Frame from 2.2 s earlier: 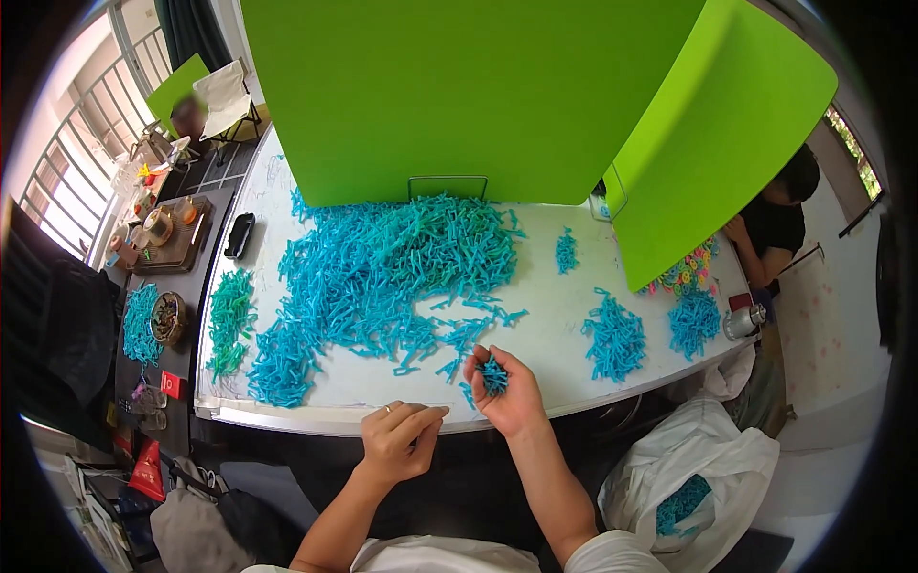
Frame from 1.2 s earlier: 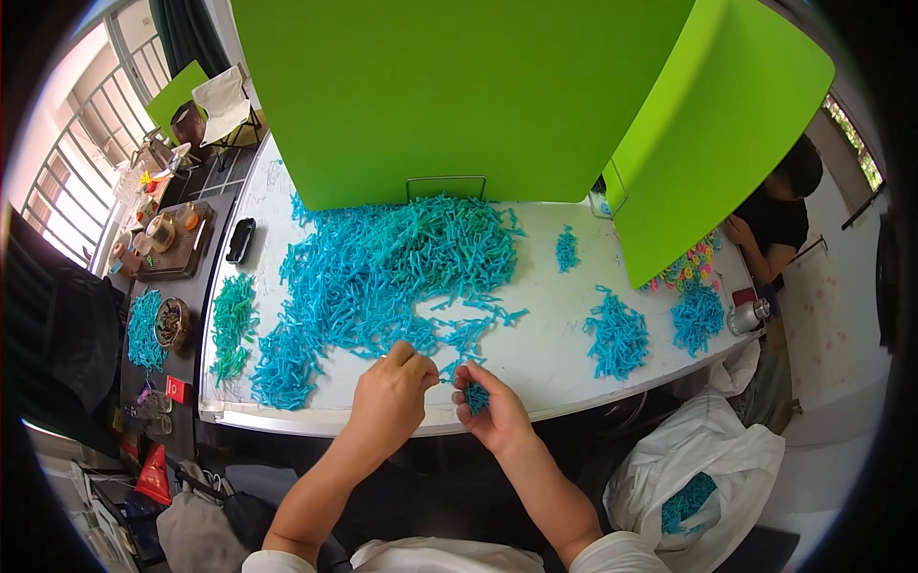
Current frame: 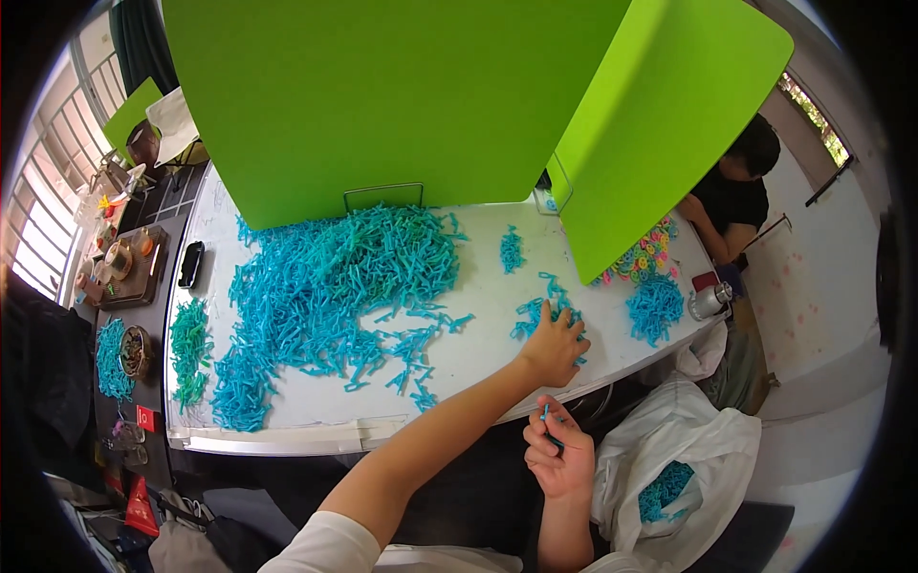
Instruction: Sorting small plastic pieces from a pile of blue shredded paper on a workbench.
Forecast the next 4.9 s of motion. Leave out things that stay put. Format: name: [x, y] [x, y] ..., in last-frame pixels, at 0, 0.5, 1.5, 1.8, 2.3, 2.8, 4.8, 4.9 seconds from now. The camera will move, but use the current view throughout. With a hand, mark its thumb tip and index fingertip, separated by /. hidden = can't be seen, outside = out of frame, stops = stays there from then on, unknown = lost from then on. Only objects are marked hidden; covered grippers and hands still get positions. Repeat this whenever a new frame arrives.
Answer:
handful of small blue plastic pins: [554, 438] [550, 443] [546, 437] [543, 435] [513, 439] [493, 415] [464, 433] [462, 436]
small heap of blue plastic clips: [548, 321] [524, 354] [524, 354] [522, 364] [509, 351] stops
blue plastic clip: hidden hidden hidden hidden [459, 354] [420, 404] [389, 443] [393, 442]
left hand: [574, 371]/[580, 347] [482, 337]/[490, 322] [565, 314]/[564, 300] [538, 338]/[535, 327] [447, 358]/[447, 349] [415, 406]/[415, 396] [388, 430]/[386, 429] [388, 430]/[387, 429]
right hand: [555, 419]/[543, 399] [546, 422]/[537, 403] [543, 415]/[534, 398] [540, 415]/[533, 399] [509, 417]/[504, 413] [470, 411]/[465, 402] [444, 423]/[431, 424] [440, 427]/[429, 427]

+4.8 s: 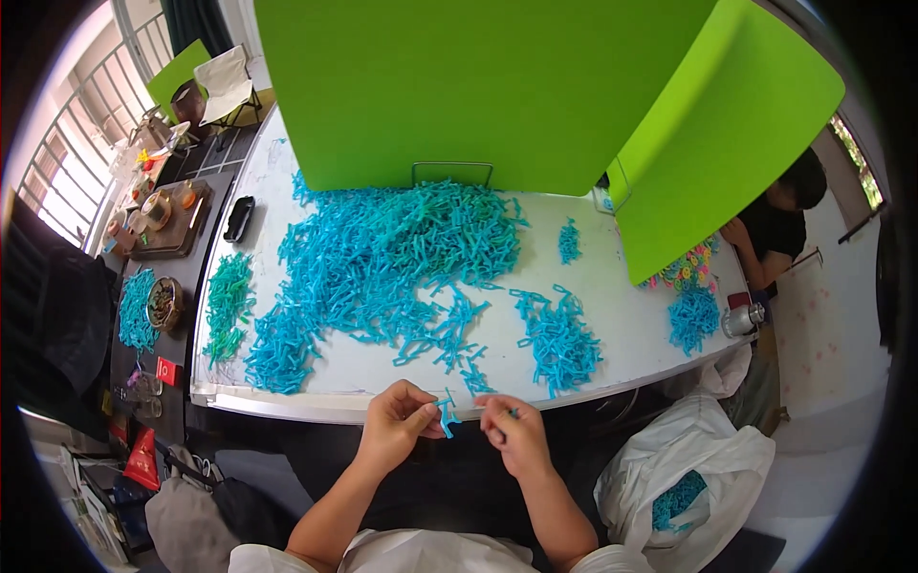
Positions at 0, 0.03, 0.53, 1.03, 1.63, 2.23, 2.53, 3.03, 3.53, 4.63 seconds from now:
handful of small blue plastic pins: [512, 415] [509, 419] [635, 376] [573, 398] [469, 418] [485, 425] [537, 406] [580, 399] [537, 399] [526, 394]
blue plastic clip: [446, 415] [450, 415] [619, 347] stops
blue plastic clip: hidden hidden hidden hidden hidden hidden hidden [524, 349] [487, 396] [424, 409]
left hand: [436, 404]/[435, 403] [437, 405]/[436, 403] [459, 409]/[458, 393] [473, 416]/[476, 408] [445, 409]/[454, 401] [456, 392]/[459, 389] [506, 371]/[503, 361] [517, 352]/[512, 344] [476, 388]/[479, 380] [413, 396]/[414, 393]
right hand: [494, 403]/[479, 403] [490, 407]/[477, 406] [618, 359]/[625, 358] [589, 368]/[556, 369] [475, 385]/[439, 388] [478, 389]/[465, 389] [545, 374]/[537, 371] [558, 379]/[554, 374] [503, 400]/[506, 388] [497, 385]/[488, 381]

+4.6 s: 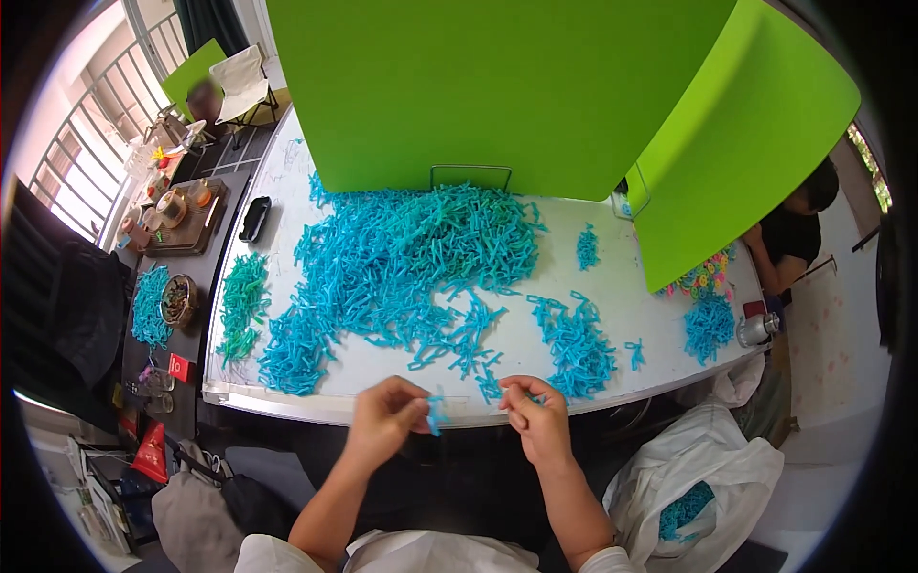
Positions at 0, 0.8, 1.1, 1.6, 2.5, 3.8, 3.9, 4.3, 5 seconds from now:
handful of small blue plastic pins: [538, 401] [512, 418] [522, 430] [595, 418] [534, 415] [498, 421] stops
blue plastic clip: [435, 414] [381, 386] stops
blue plastic clip: hidden hidden hidden [544, 388] [483, 412] [464, 439] [453, 437] [369, 386] [374, 385]
left hand: [424, 401]/[425, 398] [493, 405]/[489, 404] [491, 406]/[490, 401] [540, 396]/[525, 384] [464, 416]/[466, 408] [460, 423]/[455, 424] [447, 425]/[443, 423] [383, 389]/[381, 372] [494, 404]/[500, 397]
right hand: [508, 391]/[499, 388] [520, 388]/[496, 379] [511, 400]/[499, 400] [603, 393]/[591, 383] [503, 410]/[501, 397] [474, 421]/[469, 416] [477, 407]/[467, 405] [498, 390]/[476, 393] [527, 369]/[489, 393]

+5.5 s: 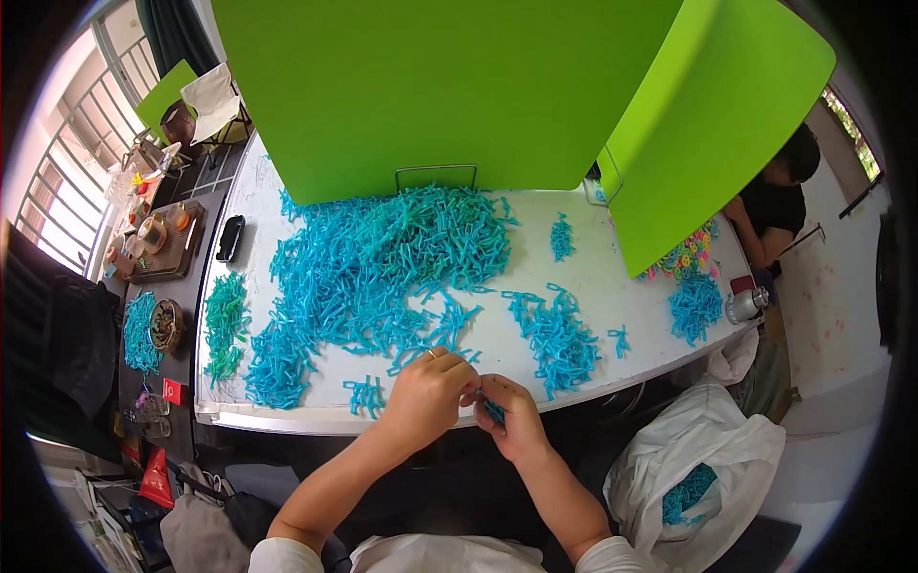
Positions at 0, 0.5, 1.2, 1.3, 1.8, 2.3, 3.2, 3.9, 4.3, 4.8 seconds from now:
handful of small blue plastic pins: [493, 411] [541, 411] [532, 389] [516, 394] [500, 399] [499, 402] [489, 404] [499, 398] [528, 398] [562, 393]
blue plastic clip: hidden [523, 298] [466, 386] [463, 393] [445, 417] [449, 423] [340, 396] stops
left hand: [463, 387]/[467, 387] [501, 302]/[511, 292] [447, 384]/[451, 377] [447, 392]/[450, 382] [446, 401]/[449, 396] [451, 403]/[453, 402] [335, 391]/[329, 377] [462, 388]/[458, 384] [501, 377]/[497, 368] [514, 301]/[528, 293]
right hand: [493, 371]/[476, 391] [536, 377]/[521, 364] [498, 386]/[499, 378] [480, 394]/[478, 384] [466, 407]/[463, 392] [469, 413]/[466, 402] [487, 367]/[464, 378] [509, 354]/[481, 373] [524, 361]/[518, 362] [564, 357]/[557, 357]

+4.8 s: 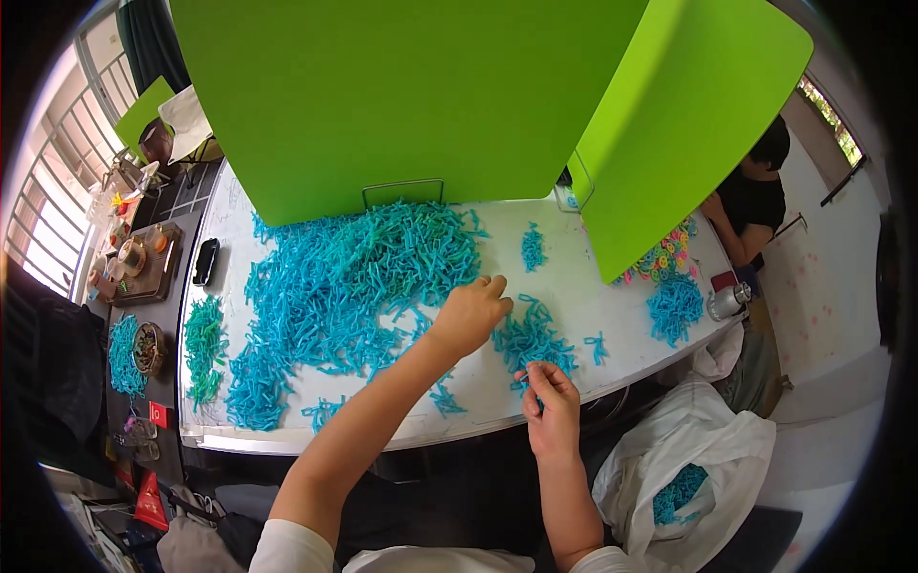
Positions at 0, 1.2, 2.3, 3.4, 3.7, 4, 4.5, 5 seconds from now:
handful of small blue plastic pins: [538, 404] [513, 398] [455, 426] [462, 420] [477, 420] [514, 407] [534, 403] [495, 398]
blue plastic clip: [508, 308] [439, 391] [418, 448] [316, 412] stops
blue plastic clip: hidden hidden hidden hidden hidden hidden [483, 331] [413, 409]
left hand: [485, 313]/[499, 305] [424, 388]/[426, 380] [417, 428]/[416, 430] [441, 406]/[445, 398] [435, 393]/[435, 387] [474, 373]/[475, 369] [480, 327]/[474, 319] [408, 409]/[407, 401]
right hand: [537, 368]/[530, 368] [477, 393]/[481, 380] [425, 436]/[427, 425] [479, 369]/[428, 383] [471, 377]/[451, 386] [505, 374]/[499, 375] [524, 375]/[520, 370] [466, 387]/[460, 383]

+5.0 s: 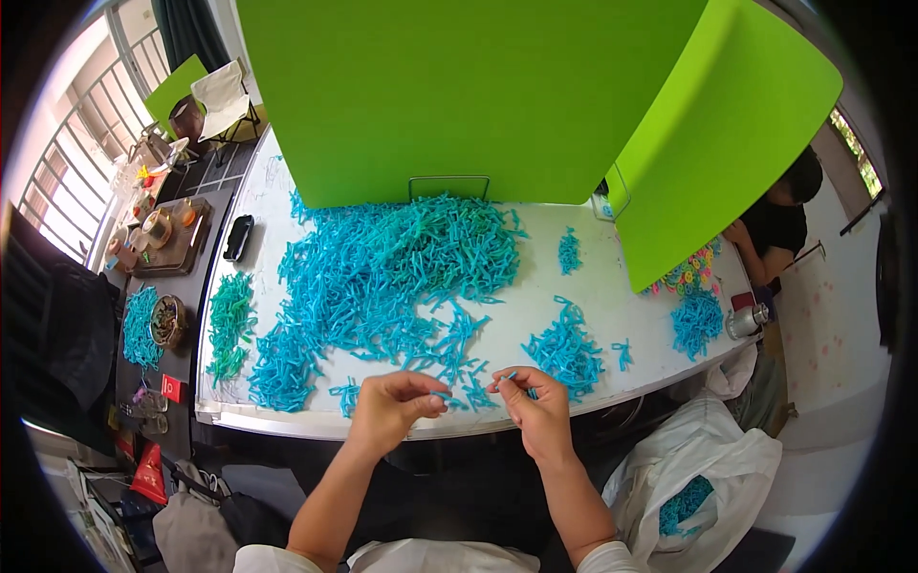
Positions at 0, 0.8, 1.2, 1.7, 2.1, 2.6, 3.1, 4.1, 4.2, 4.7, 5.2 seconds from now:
handful of small blue plastic pins: [529, 394] [493, 411] [490, 411] [479, 417] [497, 415] [493, 400] [500, 406] [579, 407] [578, 403] [547, 397] [507, 414]
blue plastic clip: [449, 400] [447, 429] [446, 432] [436, 438] [362, 403] [348, 395] stops
blue plastic clip: hidden hidden hidden hidden hidden hidden hidden [532, 345] [529, 345] [484, 392] [461, 427]
left hand: [442, 400]/[442, 391] [443, 412]/[439, 409] [444, 414]/[438, 410] [438, 419]/[432, 420] [364, 401]/[362, 397] [475, 422]/[480, 412] [470, 384]/[467, 380] [518, 361]/[521, 348] [513, 363]/[517, 351] [471, 394]/[471, 384] [451, 412]/[449, 407]
right hand: [503, 382]/[496, 377] [462, 421]/[456, 410] [462, 420]/[456, 413] [448, 429]/[448, 421] [485, 384]/[471, 390] [509, 363]/[474, 370] [506, 371]/[484, 375] [570, 380]/[566, 369] [566, 380]/[563, 368] [514, 391]/[517, 377] [473, 419]/[472, 404]

